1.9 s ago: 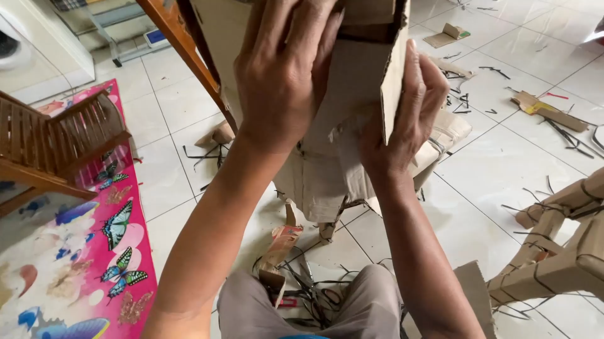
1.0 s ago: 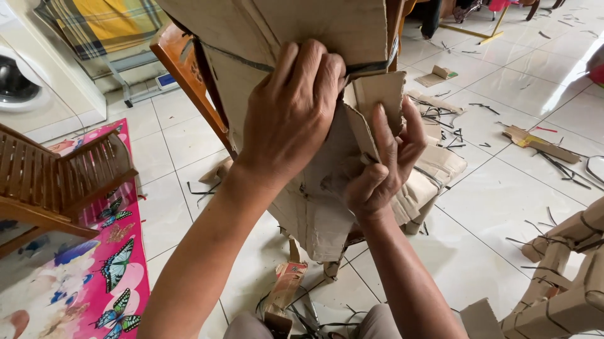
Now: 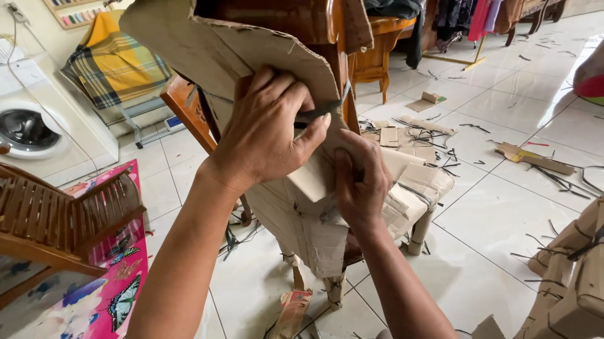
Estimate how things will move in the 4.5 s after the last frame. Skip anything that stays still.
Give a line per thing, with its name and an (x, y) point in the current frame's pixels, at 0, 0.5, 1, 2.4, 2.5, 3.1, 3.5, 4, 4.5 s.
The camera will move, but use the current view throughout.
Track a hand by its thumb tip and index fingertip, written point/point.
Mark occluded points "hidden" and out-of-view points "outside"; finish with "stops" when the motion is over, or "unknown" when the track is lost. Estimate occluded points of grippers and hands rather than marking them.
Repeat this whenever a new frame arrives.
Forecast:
small creased cardboard piece: (319, 165) (315, 154) (318, 152) (339, 161) (357, 147) (368, 119) (353, 137) (347, 143) (343, 138)
left hand: (327, 121)/(305, 116) (310, 119)/(303, 113) (318, 116)/(307, 113) (323, 109)/(314, 112) (323, 108)/(315, 111) (354, 207)/(313, 176) (345, 206)/(328, 180) (336, 205)/(333, 213) (340, 203)/(312, 179)
right hand: (345, 151)/(345, 134) (341, 126)/(349, 134) (350, 121)/(345, 136) (377, 151)/(376, 152) (392, 139)/(388, 149) (400, 118)/(393, 116) (371, 130)/(367, 126) (364, 146)/(360, 123) (331, 154)/(363, 117)

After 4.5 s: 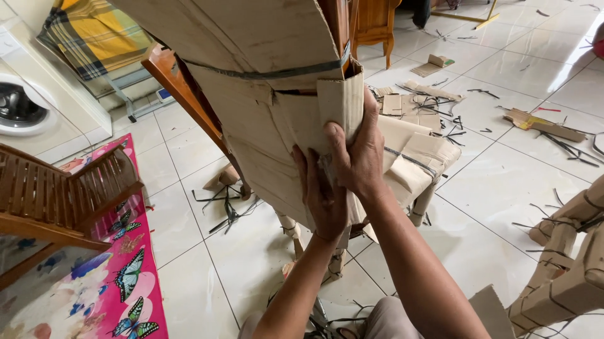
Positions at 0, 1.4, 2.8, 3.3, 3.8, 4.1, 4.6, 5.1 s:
small creased cardboard piece: (342, 105) (340, 92) (229, 133) (235, 136) (232, 144) (232, 143) (223, 142) (260, 125)
left hand: (339, 178)/(308, 152) (301, 73)/(298, 78) (224, 74)/(222, 75) (225, 183)/(192, 151) (220, 182)/(209, 143) (246, 178)/(209, 143) (247, 171)/(203, 149) (296, 124)/(201, 117)
right hand: (329, 124)/(365, 80) (338, 97)/(359, 63) (208, 146)/(248, 105) (215, 145)/(251, 103) (250, 137)/(243, 103) (238, 133)/(232, 108) (241, 129)/(246, 109) (248, 107)/(250, 89)

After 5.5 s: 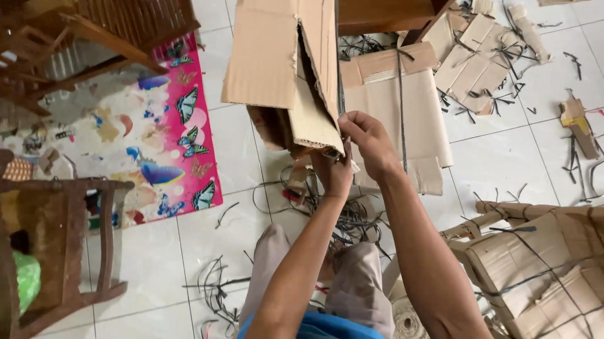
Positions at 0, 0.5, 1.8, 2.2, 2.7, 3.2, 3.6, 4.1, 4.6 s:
left hand: (344, 134)/(326, 132) (341, 137)/(332, 153) (336, 156)/(301, 131) (320, 158)/(307, 140) (312, 147)/(311, 147) (315, 151)/(314, 152) (315, 149)/(316, 151) (315, 151)/(315, 154) (311, 151)/(300, 153)
right hand: (339, 121)/(338, 127) (335, 138)/(334, 147) (327, 152)/(325, 152) (327, 154)/(330, 154) (322, 159)/(329, 159) (316, 154)/(317, 154) (314, 155)/(319, 155) (312, 153)/(323, 155) (312, 155)/(318, 154)

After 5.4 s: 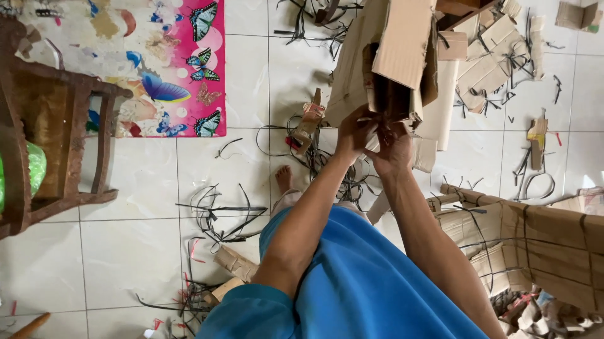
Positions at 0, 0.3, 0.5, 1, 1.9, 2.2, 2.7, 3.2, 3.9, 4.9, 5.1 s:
left hand: (381, 120)/(380, 110) (381, 117)/(379, 104) (389, 115)/(387, 109) (385, 114)/(385, 111) (379, 106)/(382, 104) (384, 109)/(383, 106) (377, 112)/(376, 106) (381, 116)/(368, 110) (358, 133)/(357, 124) (392, 129)/(371, 118) (392, 129)/(368, 119)
right hand: (387, 121)/(388, 124) (387, 121)/(388, 124) (385, 123)/(388, 124) (384, 121)/(390, 122) (387, 122)/(391, 124) (405, 118)/(410, 116) (410, 111)/(409, 109) (412, 99)/(407, 95) (409, 111)/(410, 108) (409, 112)/(405, 111) (409, 110)/(404, 111)

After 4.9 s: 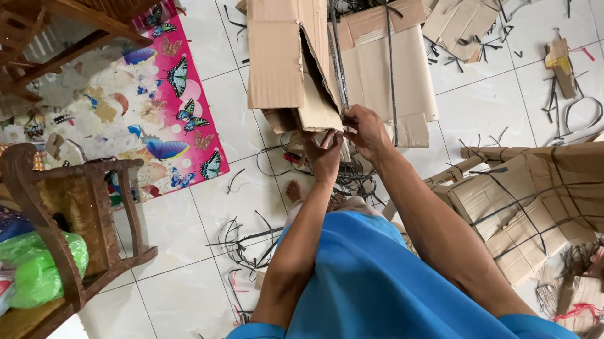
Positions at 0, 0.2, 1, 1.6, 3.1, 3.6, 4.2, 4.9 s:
left hand: (346, 132)/(322, 129) (347, 132)/(322, 130) (338, 127)/(327, 130) (325, 132)/(324, 133) (315, 132)/(302, 130) (327, 131)/(304, 128) (285, 114)/(272, 114) (261, 54)/(245, 7)
right hand: (347, 115)/(345, 115) (348, 113)/(345, 114) (343, 115)/(346, 119) (341, 118)/(344, 114) (343, 129)/(339, 121) (342, 120)/(342, 119) (351, 103)/(343, 106) (344, 104)/(343, 118)

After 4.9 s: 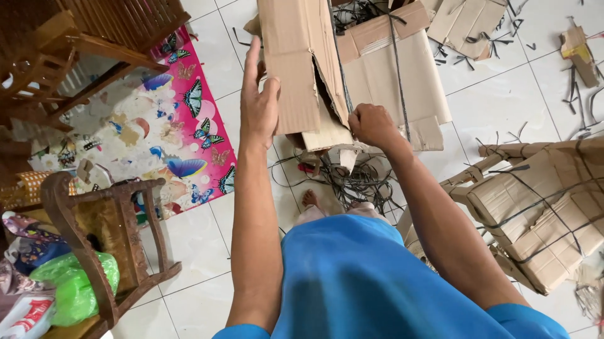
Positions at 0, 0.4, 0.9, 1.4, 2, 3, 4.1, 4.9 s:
left hand: (274, 80)/(257, 39) (317, 83)/(265, 48) (310, 83)/(261, 54) (305, 84)/(258, 56) (297, 89)/(254, 66) (329, 148)/(319, 137) (331, 138)/(326, 142) (338, 140)/(328, 149)
right hand: (355, 116)/(355, 129) (353, 116)/(355, 131) (356, 119)/(356, 130) (346, 105)/(360, 128) (357, 117)/(360, 129) (358, 116)/(355, 120) (356, 117)/(355, 122) (361, 116)/(357, 121)

